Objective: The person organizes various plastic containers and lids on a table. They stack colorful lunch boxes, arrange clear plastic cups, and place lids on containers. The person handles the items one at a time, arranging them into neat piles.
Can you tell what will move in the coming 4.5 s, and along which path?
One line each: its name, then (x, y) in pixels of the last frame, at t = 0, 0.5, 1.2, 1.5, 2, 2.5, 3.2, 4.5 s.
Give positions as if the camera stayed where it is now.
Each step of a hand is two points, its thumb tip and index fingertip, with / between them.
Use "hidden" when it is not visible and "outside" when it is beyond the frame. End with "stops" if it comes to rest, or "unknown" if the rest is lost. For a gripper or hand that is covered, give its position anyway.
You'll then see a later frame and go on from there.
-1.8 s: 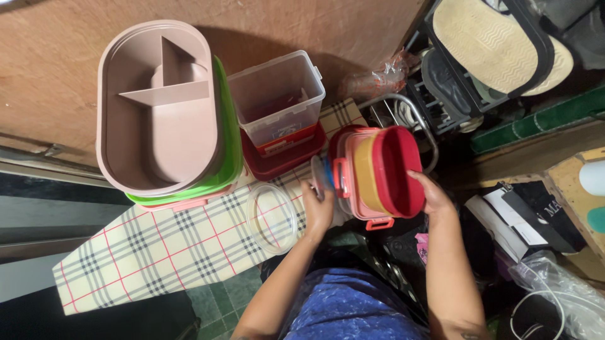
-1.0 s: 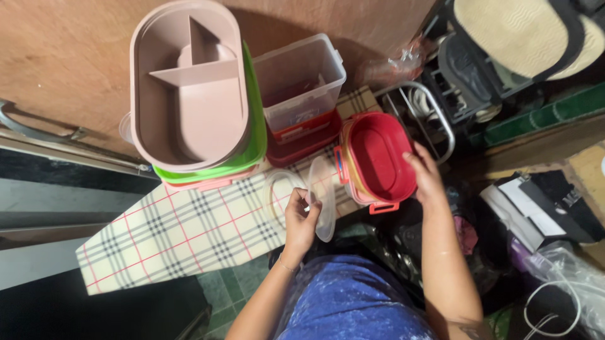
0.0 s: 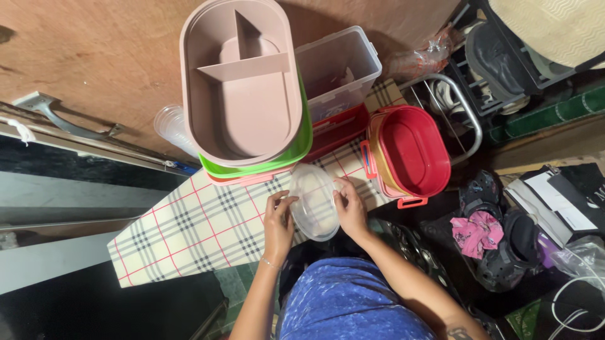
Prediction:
small clear oval lid: (315, 201) (315, 198) (313, 202) (307, 203) (291, 223) (273, 215) (223, 208) (226, 208)
clear oval container: (315, 206) (313, 201) (310, 205) (304, 206) (287, 227) (269, 219) (219, 212) (227, 210)
mauve divided lunch box: (242, 79) (242, 79) (242, 79) (242, 79) (242, 79) (242, 79) (242, 79) (281, 81)
left hand: (291, 214)/(297, 199) (300, 210)/(287, 191) (278, 191)/(281, 194) (271, 196)/(280, 202) (273, 207)/(274, 206) (240, 222)/(254, 219) (207, 222)/(199, 216) (225, 186)/(185, 126)
right hand: (336, 192)/(338, 180) (331, 188)/(334, 177) (335, 182)/(334, 182) (326, 180)/(326, 184) (297, 199)/(303, 198) (295, 202)/(301, 201) (247, 201)/(248, 187) (341, 174)/(337, 118)

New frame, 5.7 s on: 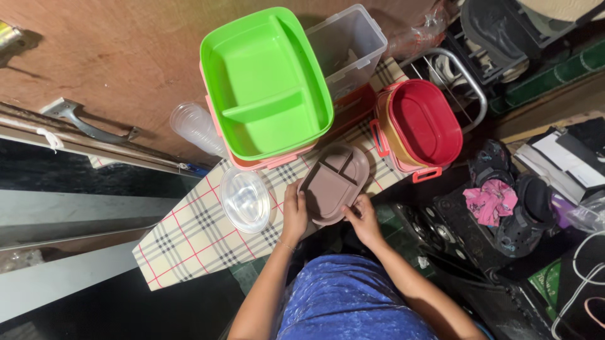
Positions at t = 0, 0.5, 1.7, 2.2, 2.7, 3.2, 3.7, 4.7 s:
mauve divided lunch box: (333, 184) (337, 178) (357, 168) stops
translucent oblong lunch box lid: hidden hidden hidden hidden (400, 121) (393, 126) (397, 122) (373, 143)
stack of red and yellow containers on pink lid: (419, 127) (419, 127) (425, 130) (436, 132) (468, 126) (465, 127) (450, 124) (408, 134)
left hand: (300, 193)/(302, 181) (321, 192)/(302, 169) (404, 166)/(373, 146) (414, 160)/(389, 133) (412, 160)/(414, 134) (408, 150)/(396, 136) (407, 151)/(399, 124) (370, 171)/(365, 141)
right hand: (343, 207)/(349, 203) (353, 214)/(349, 209) (448, 125)/(445, 114) (459, 119)/(442, 119) (480, 113)/(462, 102) (481, 114)/(467, 104) (468, 115)/(452, 113) (427, 129)/(440, 110)

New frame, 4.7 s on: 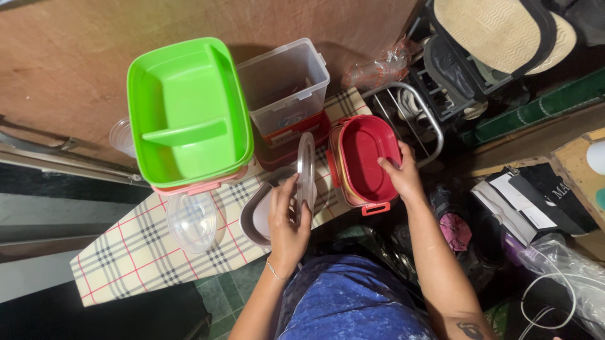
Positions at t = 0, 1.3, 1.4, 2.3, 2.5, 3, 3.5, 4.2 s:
mauve divided lunch box: (265, 212) (266, 208) (265, 208) (278, 218) (278, 217) (273, 214) (261, 215) (257, 229)
translucent oblong lunch box lid: (305, 177) (277, 204) (276, 205) (287, 218) (287, 217) (283, 213) (272, 214) (277, 235)
left hand: (304, 203)/(297, 174) (285, 237)/(273, 216) (283, 239)/(254, 212) (247, 213)/(250, 211) (249, 209)/(245, 205) (247, 203)/(232, 195) (223, 207)/(231, 200) (270, 209)/(260, 193)
right hand: (381, 159)/(394, 141) (305, 183)/(306, 168) (305, 182)/(307, 168) (318, 189)/(316, 182) (308, 183)/(310, 181) (307, 180)/(309, 185) (313, 187)/(312, 189) (282, 210)/(291, 196)

